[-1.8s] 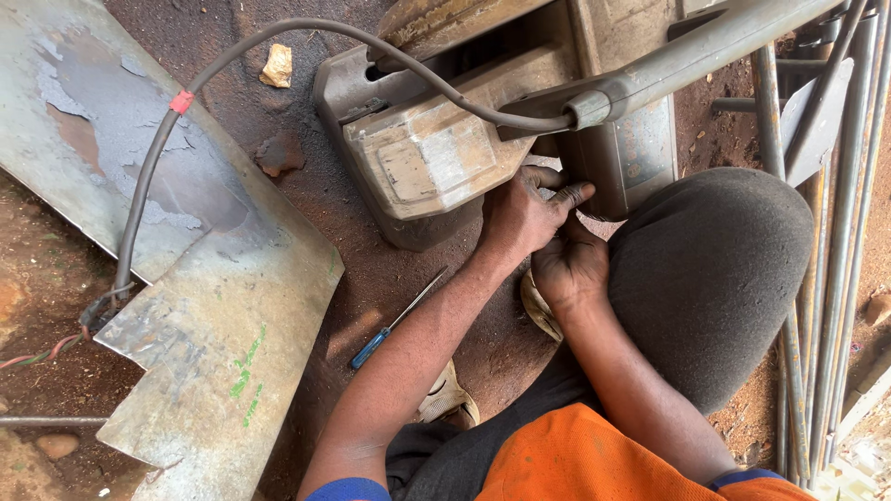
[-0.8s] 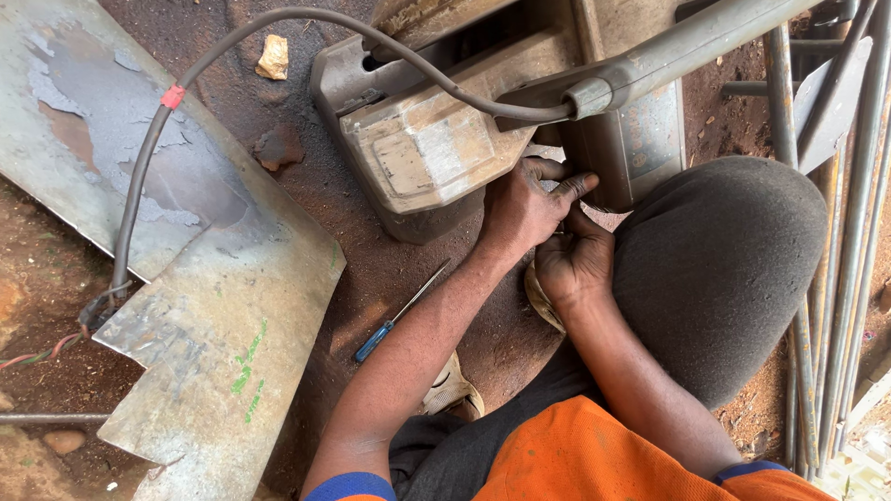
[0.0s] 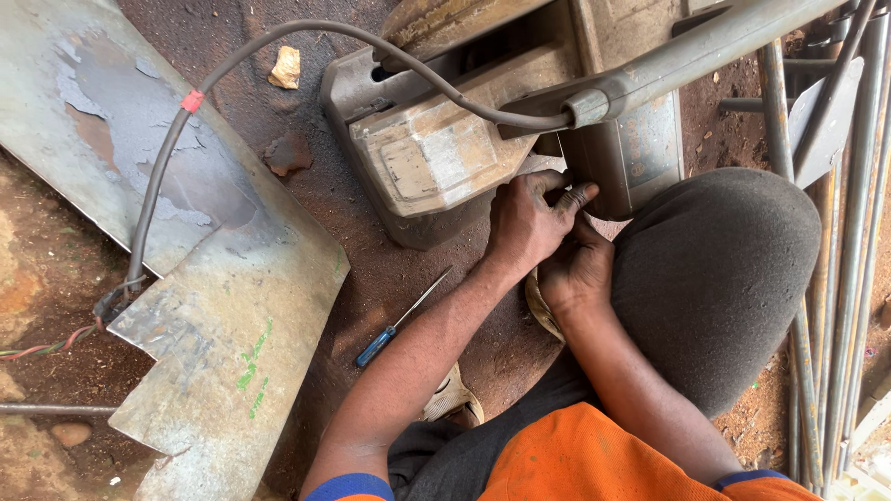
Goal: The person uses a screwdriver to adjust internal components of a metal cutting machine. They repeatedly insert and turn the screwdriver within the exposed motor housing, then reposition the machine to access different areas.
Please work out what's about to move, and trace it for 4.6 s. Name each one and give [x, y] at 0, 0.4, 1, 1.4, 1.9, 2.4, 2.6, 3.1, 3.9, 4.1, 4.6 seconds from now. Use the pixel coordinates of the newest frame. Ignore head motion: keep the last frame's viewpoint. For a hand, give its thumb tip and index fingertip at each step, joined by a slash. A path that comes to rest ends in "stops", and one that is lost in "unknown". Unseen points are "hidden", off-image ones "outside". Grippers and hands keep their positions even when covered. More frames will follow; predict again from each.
metal chop saw machine: [526, 97] [526, 97] [526, 97] [537, 92] [546, 82] [542, 86] [546, 86] [549, 86] [551, 83] stops
left hand: [596, 195]/[563, 194] [601, 196]/[572, 199] [598, 200]/[574, 207] [602, 193]/[589, 203] [572, 211]/[570, 224] [578, 214]/[582, 203] [581, 217]/[584, 205] [585, 214]/[585, 207] [584, 214]/[587, 205] [585, 212]/[589, 208] [584, 195]/[597, 222]
right hand: [576, 213]/[564, 192] [583, 216]/[569, 197] [679, 204]/[712, 142] [615, 208]/[638, 164] [591, 200]/[628, 169] [593, 198]/[631, 162] [589, 194]/[625, 158] [593, 185]/[629, 151] [595, 197]/[641, 155] [594, 199]/[649, 154] [588, 196]/[639, 148]

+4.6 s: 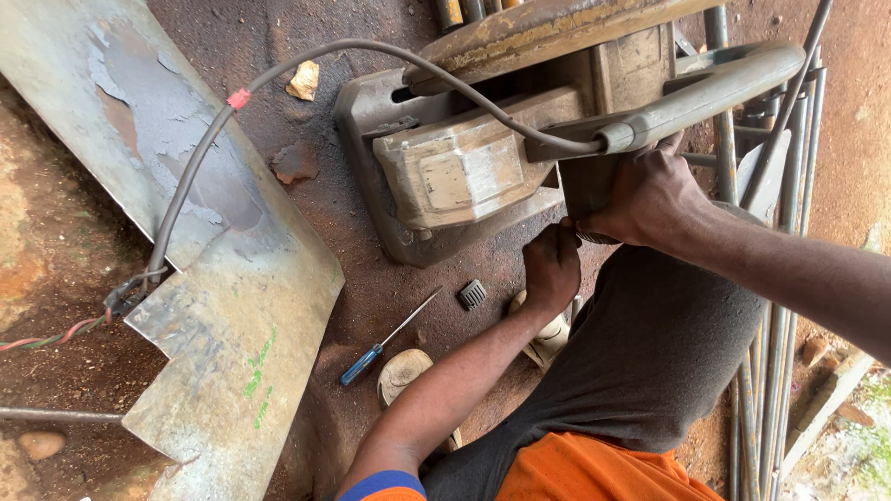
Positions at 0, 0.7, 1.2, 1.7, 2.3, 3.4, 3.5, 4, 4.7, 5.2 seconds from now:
left hand: [566, 223]/[576, 249] [567, 235]/[568, 232] [547, 237]/[564, 238] [555, 240]/[560, 227] [559, 236]/[565, 227] [565, 230]/[563, 225] [564, 231]/[562, 229] [562, 225]/[564, 228] [554, 235]/[562, 221] [560, 235]/[563, 240]
right hand: [574, 224]/[618, 183] [573, 229]/[623, 192] [576, 215]/[608, 185] [575, 215]/[617, 191] [574, 215]/[615, 181] [572, 216]/[613, 181] [574, 216]/[614, 181] [574, 209]/[608, 175] [581, 211]/[623, 183] [572, 210]/[597, 176]

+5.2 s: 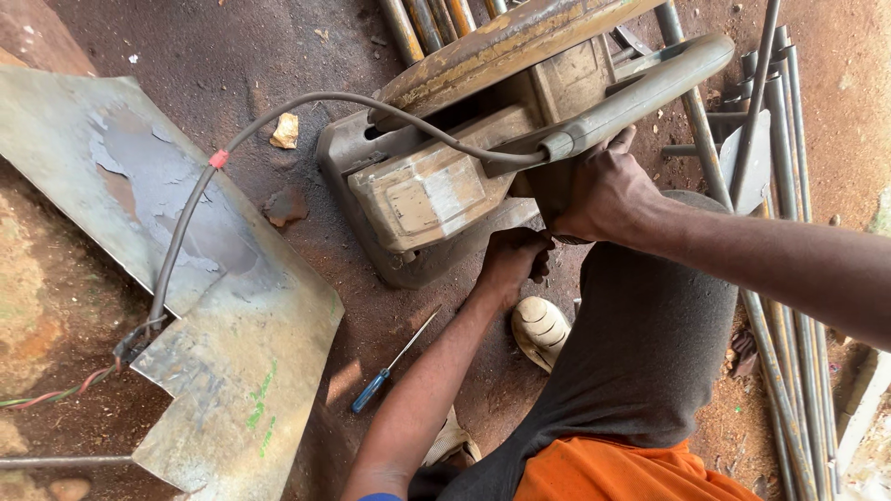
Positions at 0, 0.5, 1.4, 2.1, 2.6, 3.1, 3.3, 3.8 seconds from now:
metal chop saw machine: [504, 134] [516, 127] [507, 126] [513, 120] [557, 134] [709, 263] [714, 284] [673, 268]
left hand: [548, 242]/[552, 246] [546, 245]/[556, 232] [548, 238]/[548, 230] [591, 170]/[590, 120] [616, 169]/[575, 66] [669, 269]/[520, 194] [667, 328]/[492, 226] [626, 441]/[472, 344]
right hand: [550, 216]/[572, 182] [564, 217]/[586, 180] [555, 218]/[591, 162] [565, 203]/[593, 106] [581, 235]/[618, 119] [693, 421]/[731, 259] [695, 444]/[705, 305] [561, 296]/[548, 279]

